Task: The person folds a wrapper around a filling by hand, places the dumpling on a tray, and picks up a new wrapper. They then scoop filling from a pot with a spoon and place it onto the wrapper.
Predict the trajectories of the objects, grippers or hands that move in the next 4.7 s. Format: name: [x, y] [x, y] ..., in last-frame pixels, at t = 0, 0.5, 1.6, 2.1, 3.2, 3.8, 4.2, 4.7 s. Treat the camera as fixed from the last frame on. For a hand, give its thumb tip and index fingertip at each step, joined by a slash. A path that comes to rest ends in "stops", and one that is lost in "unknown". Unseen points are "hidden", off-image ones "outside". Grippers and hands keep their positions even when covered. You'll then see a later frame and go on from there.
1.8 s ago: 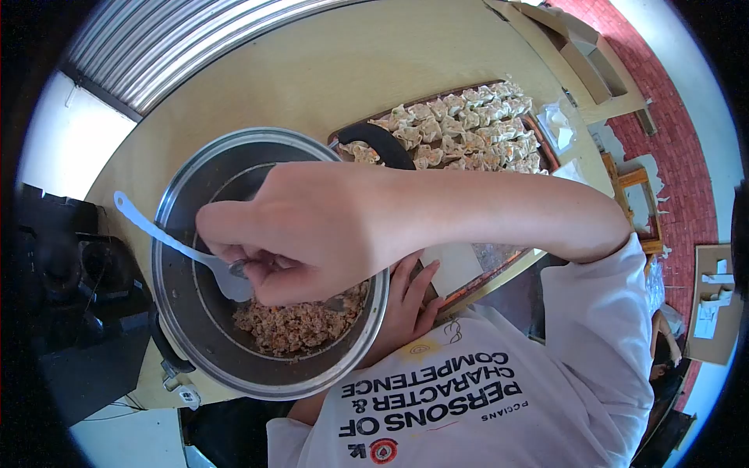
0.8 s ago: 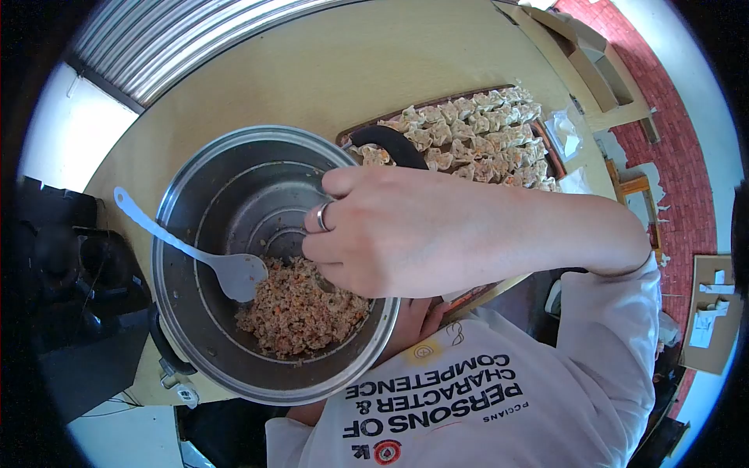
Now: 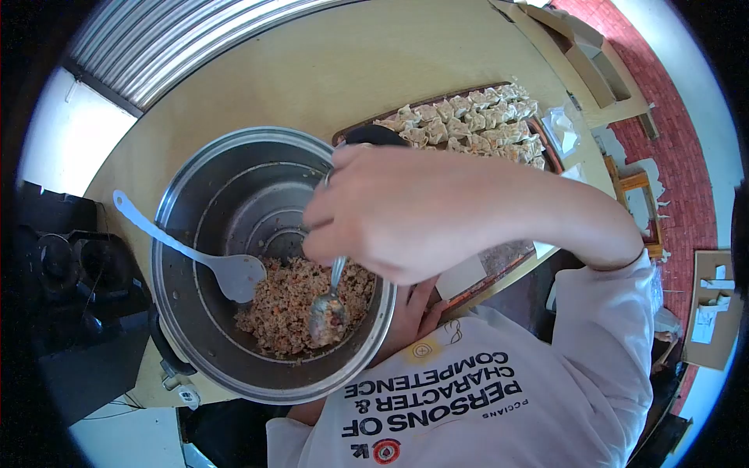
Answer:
metal spoon: [336, 278] [511, 226] [507, 257] [502, 270] [505, 268] [515, 265] [504, 262] [493, 266]
left hand: [433, 304]/[433, 266] [434, 304]/[432, 265] [435, 308]/[447, 290] unknown
right hand: [366, 246]/[352, 245] [559, 220]/[550, 213] [537, 269]/[535, 262] [541, 279]/[538, 276] [540, 283]/[544, 277] [553, 277]/[555, 269] [537, 263]/[536, 256] [528, 275]/[522, 263]

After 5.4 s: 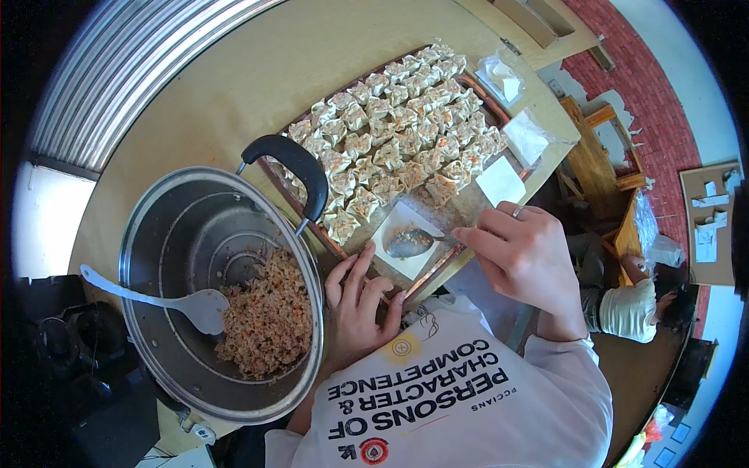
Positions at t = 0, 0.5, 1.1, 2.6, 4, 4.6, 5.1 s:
metal spoon: [437, 239] [453, 217] [452, 232] [447, 254] [453, 237] [449, 220] [447, 216]
right hand: [484, 249]/[468, 238] [499, 219]/[497, 210] [499, 242]/[490, 232] [493, 264]/[481, 251] [492, 245]/[485, 237] [488, 226]/[479, 217] [489, 221]/[483, 214]

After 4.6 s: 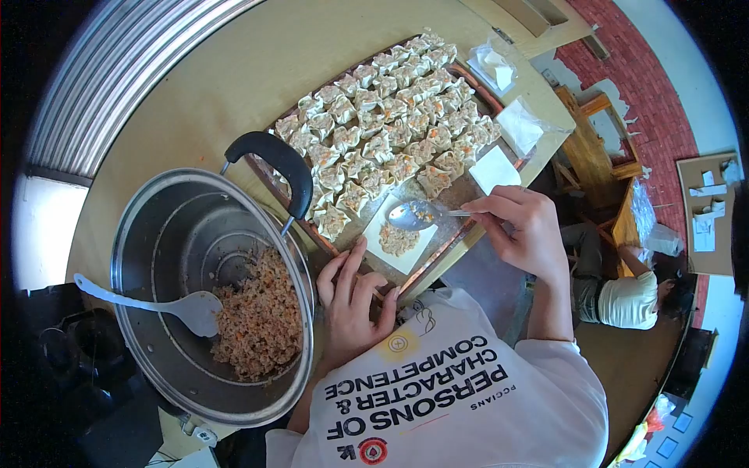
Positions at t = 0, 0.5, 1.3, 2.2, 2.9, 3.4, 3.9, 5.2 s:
metal spoon: [442, 213] [440, 209] [462, 216] [444, 246] [466, 212] [455, 219] [446, 216] [446, 220]
left hand: [390, 292]/[378, 286] [391, 291]/[378, 286] [390, 292]/[378, 284] [392, 293]/[378, 273] [392, 293]/[378, 273] [391, 293]/[380, 273] [391, 294]/[379, 273] [405, 274]/[401, 239]
right hand: [483, 218]/[473, 209] [484, 212]/[477, 206] [511, 210]/[502, 202] [484, 252]/[478, 243] [506, 214]/[497, 205] [501, 219]/[490, 214] [492, 226]/[481, 217] [489, 236]/[483, 222]

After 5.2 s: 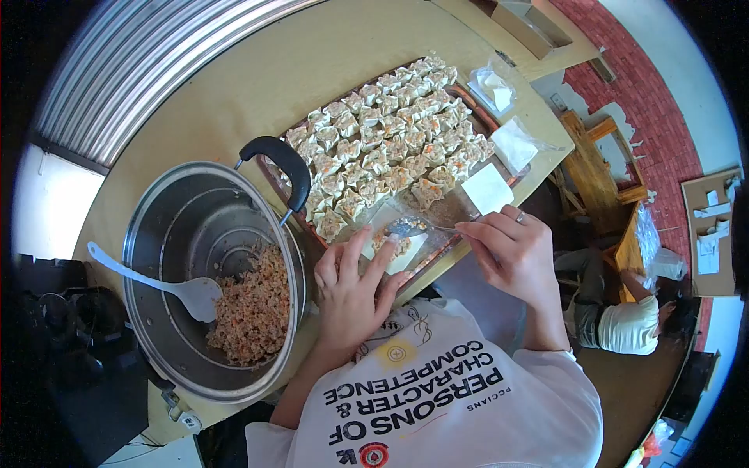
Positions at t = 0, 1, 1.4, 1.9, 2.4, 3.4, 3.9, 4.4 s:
metal spoon: [433, 227] [232, 243] [229, 251] [212, 235] [431, 189] [433, 214] [430, 217] [432, 222]
left hand: [394, 278]/[391, 244] [398, 290]/[385, 255] [399, 291]/[387, 251] [394, 289]/[380, 249] [387, 286]/[375, 256] [388, 282]/[379, 242] [382, 283]/[367, 246] unknown
right hand: [474, 244]/[466, 229] [284, 240]/[272, 228] [216, 227]/[226, 224] [224, 205]/[225, 198] [479, 178]/[475, 170] [478, 239]/[468, 222] [467, 222]/[467, 218] [470, 226]/[471, 222]

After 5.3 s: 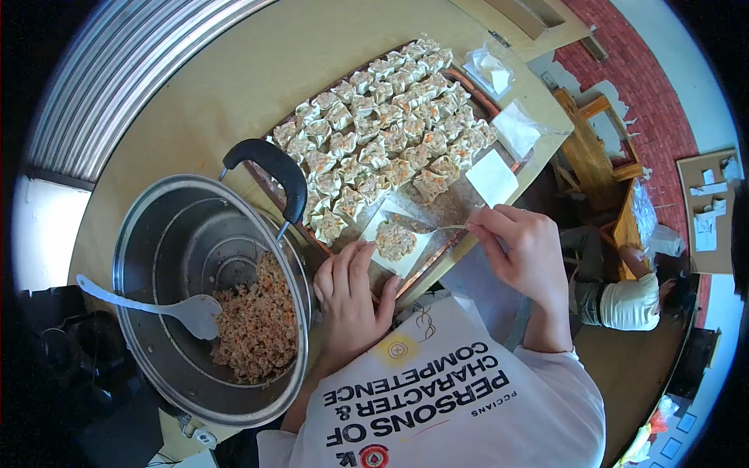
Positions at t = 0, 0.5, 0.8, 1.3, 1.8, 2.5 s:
metal spoon: [437, 228] [442, 234] [438, 235] [442, 241] [443, 250] [439, 259]
right hand: [481, 229]/[479, 226] [484, 240]/[482, 236] [482, 243]/[479, 236] [483, 251]/[482, 245] [487, 261]/[480, 253] [479, 271]/[475, 263]

